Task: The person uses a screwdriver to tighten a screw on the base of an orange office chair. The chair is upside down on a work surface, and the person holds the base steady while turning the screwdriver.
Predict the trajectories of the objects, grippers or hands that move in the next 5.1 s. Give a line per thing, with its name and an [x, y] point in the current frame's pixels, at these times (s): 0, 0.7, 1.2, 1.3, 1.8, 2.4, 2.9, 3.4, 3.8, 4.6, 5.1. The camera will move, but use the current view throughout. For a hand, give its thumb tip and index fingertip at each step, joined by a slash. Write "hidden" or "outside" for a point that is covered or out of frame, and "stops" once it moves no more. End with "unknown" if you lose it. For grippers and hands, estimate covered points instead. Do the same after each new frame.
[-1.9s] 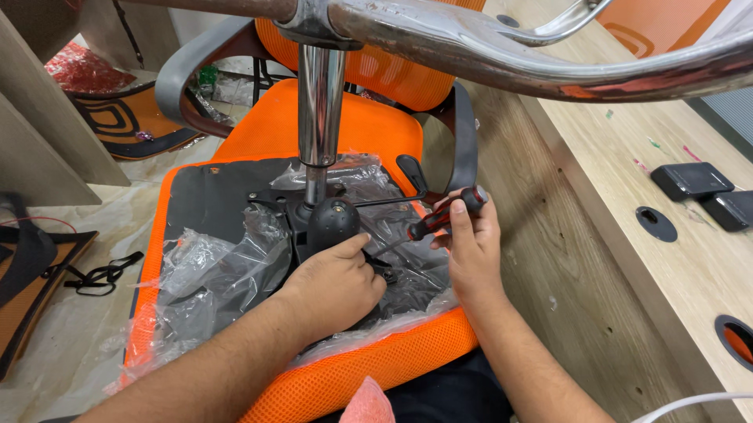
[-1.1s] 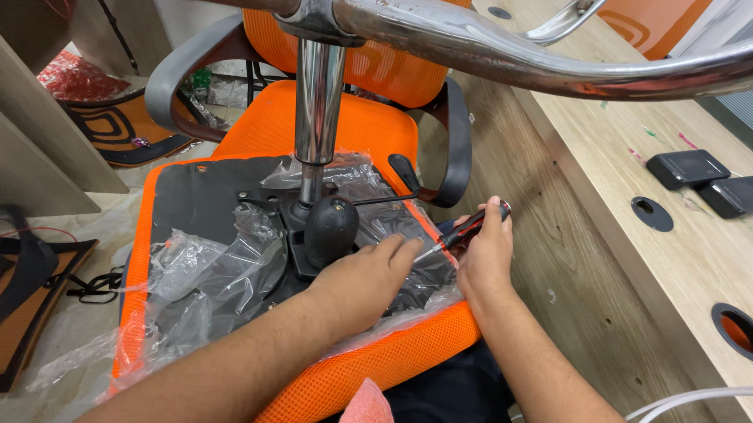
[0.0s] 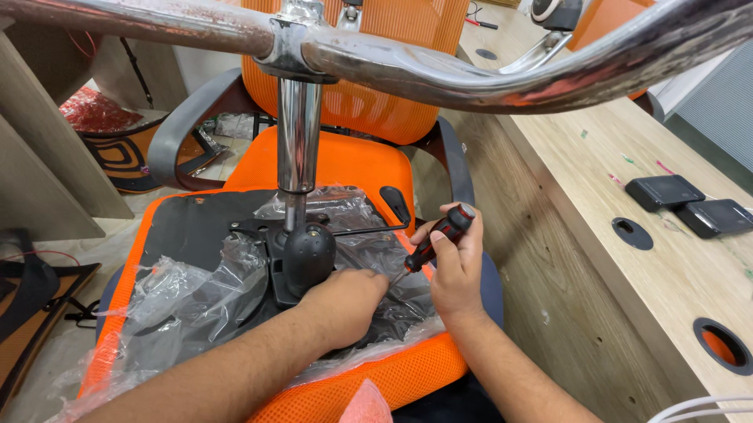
red and black screwdriver: [426, 249] [430, 245] [423, 239] [414, 228] [405, 228] [399, 225] [399, 219] [410, 225] [419, 232] [413, 230] [416, 226]
left hand: [360, 308]/[375, 296] [356, 306]/[367, 293] [352, 313]/[362, 296] [355, 303]/[362, 297] [358, 300]/[362, 286] stops
right hand: [437, 235]/[443, 208] [450, 234]/[442, 216] [438, 219]/[438, 204] [415, 211]/[424, 197] [403, 223]/[406, 199] [385, 231]/[398, 214] [393, 234]/[384, 216] [402, 228]/[399, 216] [392, 228]/[406, 225] [387, 233]/[393, 227] [394, 223]/[400, 229]

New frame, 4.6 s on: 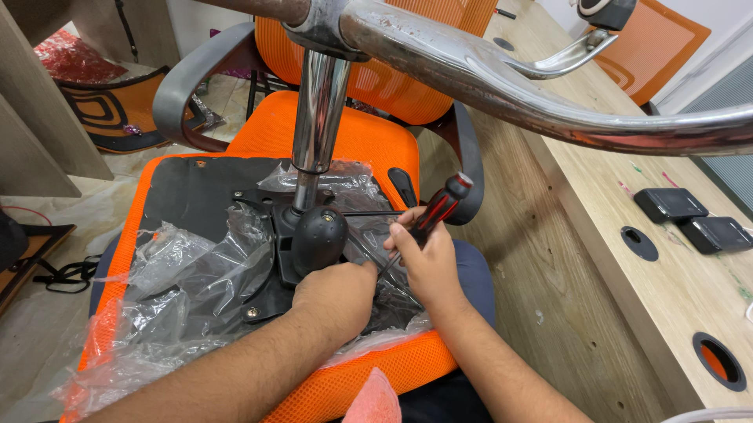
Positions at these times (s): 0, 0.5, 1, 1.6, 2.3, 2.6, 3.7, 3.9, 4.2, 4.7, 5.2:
red and black screwdriver: [422, 227] [425, 223] [404, 219] [400, 231] [401, 223] [420, 221] [417, 223] [406, 216] [421, 232] [410, 222] [401, 216]
right hand: [396, 228]/[402, 222] [403, 217]/[407, 224] [382, 242]/[394, 217] [380, 253]/[375, 243] [383, 244]/[390, 223] [406, 220]/[403, 220] [392, 227]/[404, 223] [402, 229]/[393, 219] [382, 233]/[396, 225] [388, 233]/[395, 227] [388, 231]/[389, 224]

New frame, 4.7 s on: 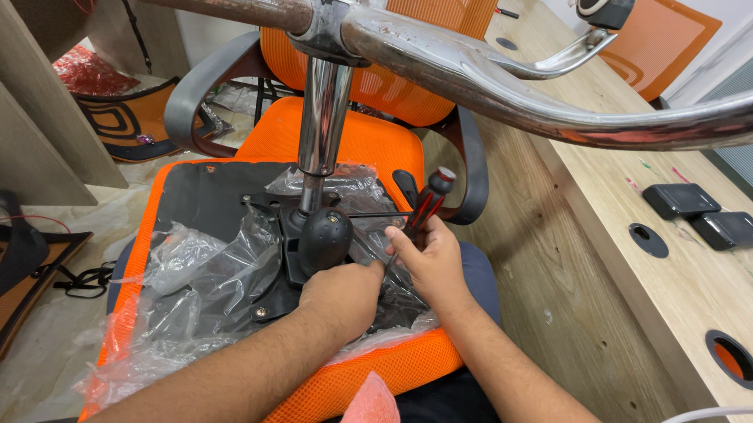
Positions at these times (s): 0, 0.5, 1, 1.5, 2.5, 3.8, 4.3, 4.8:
right hand: [393, 232]/[400, 226] [393, 230]/[394, 223] [388, 226]/[383, 209] [385, 237]/[397, 225] [388, 230]/[397, 230] [407, 232]/[400, 203] [423, 207]/[406, 201] [434, 194]/[399, 205]

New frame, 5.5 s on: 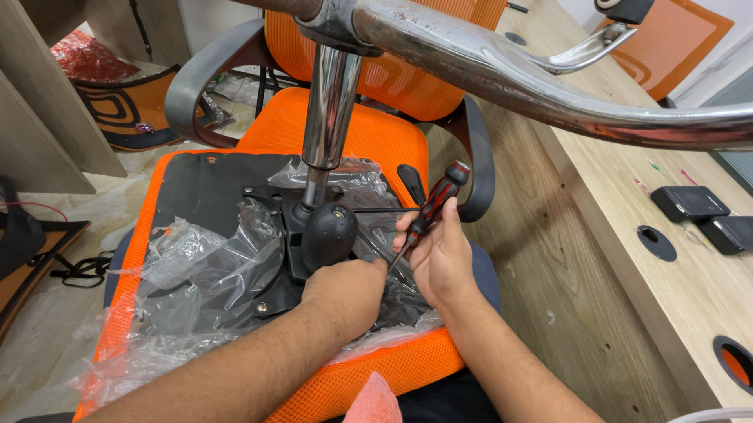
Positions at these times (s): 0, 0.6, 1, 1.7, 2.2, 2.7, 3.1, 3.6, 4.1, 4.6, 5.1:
right hand: [459, 199]/[415, 208] [427, 206]/[409, 199] [428, 204]/[419, 203] [417, 210]/[409, 202] [424, 206]/[418, 204] [431, 205]/[423, 199] [446, 202]/[421, 200] [453, 187]/[418, 205] [480, 190]/[416, 210] [476, 181]/[416, 204] [478, 192]/[421, 212]

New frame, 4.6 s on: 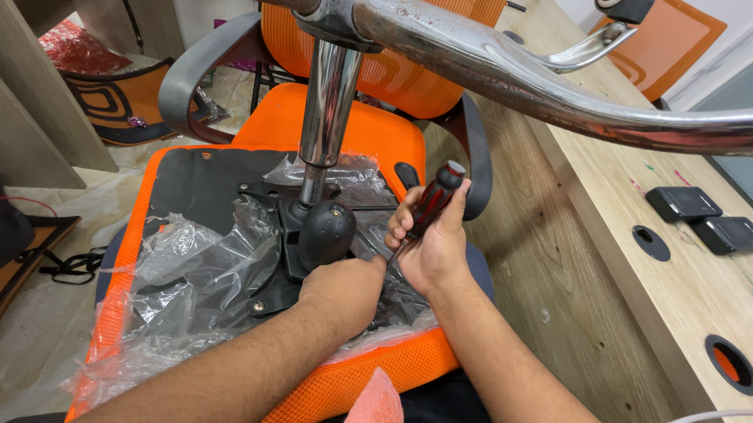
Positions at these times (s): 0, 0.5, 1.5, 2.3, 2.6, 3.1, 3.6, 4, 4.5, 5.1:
right hand: [475, 181]/[414, 204] [477, 192]/[419, 211] [477, 187]/[422, 207] [443, 187]/[421, 194] [465, 187]/[415, 193] [460, 196]/[423, 206] [402, 217]/[420, 205] [422, 226]/[413, 201] [401, 217]/[420, 206] [415, 215]/[419, 196]

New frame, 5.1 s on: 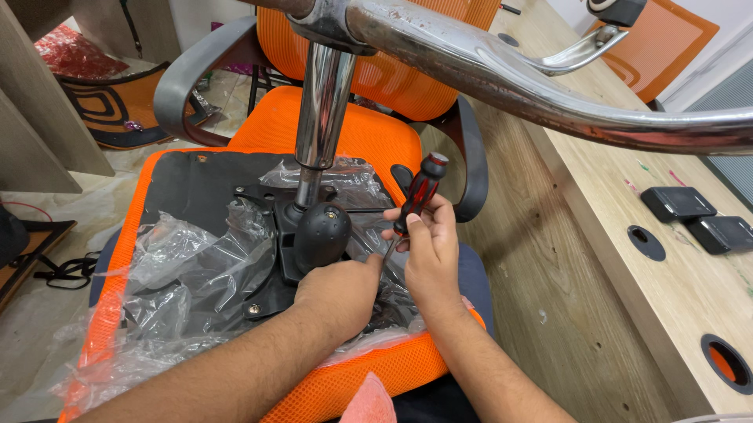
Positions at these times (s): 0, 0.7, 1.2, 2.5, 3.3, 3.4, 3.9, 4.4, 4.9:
right hand: [412, 217]/[415, 199] [394, 222]/[406, 204] [392, 224]/[404, 212] [402, 219]/[409, 198] [393, 225]/[410, 201] [393, 225]/[407, 201] [393, 226]/[404, 199] [392, 225]/[403, 200] [398, 223]/[408, 202]

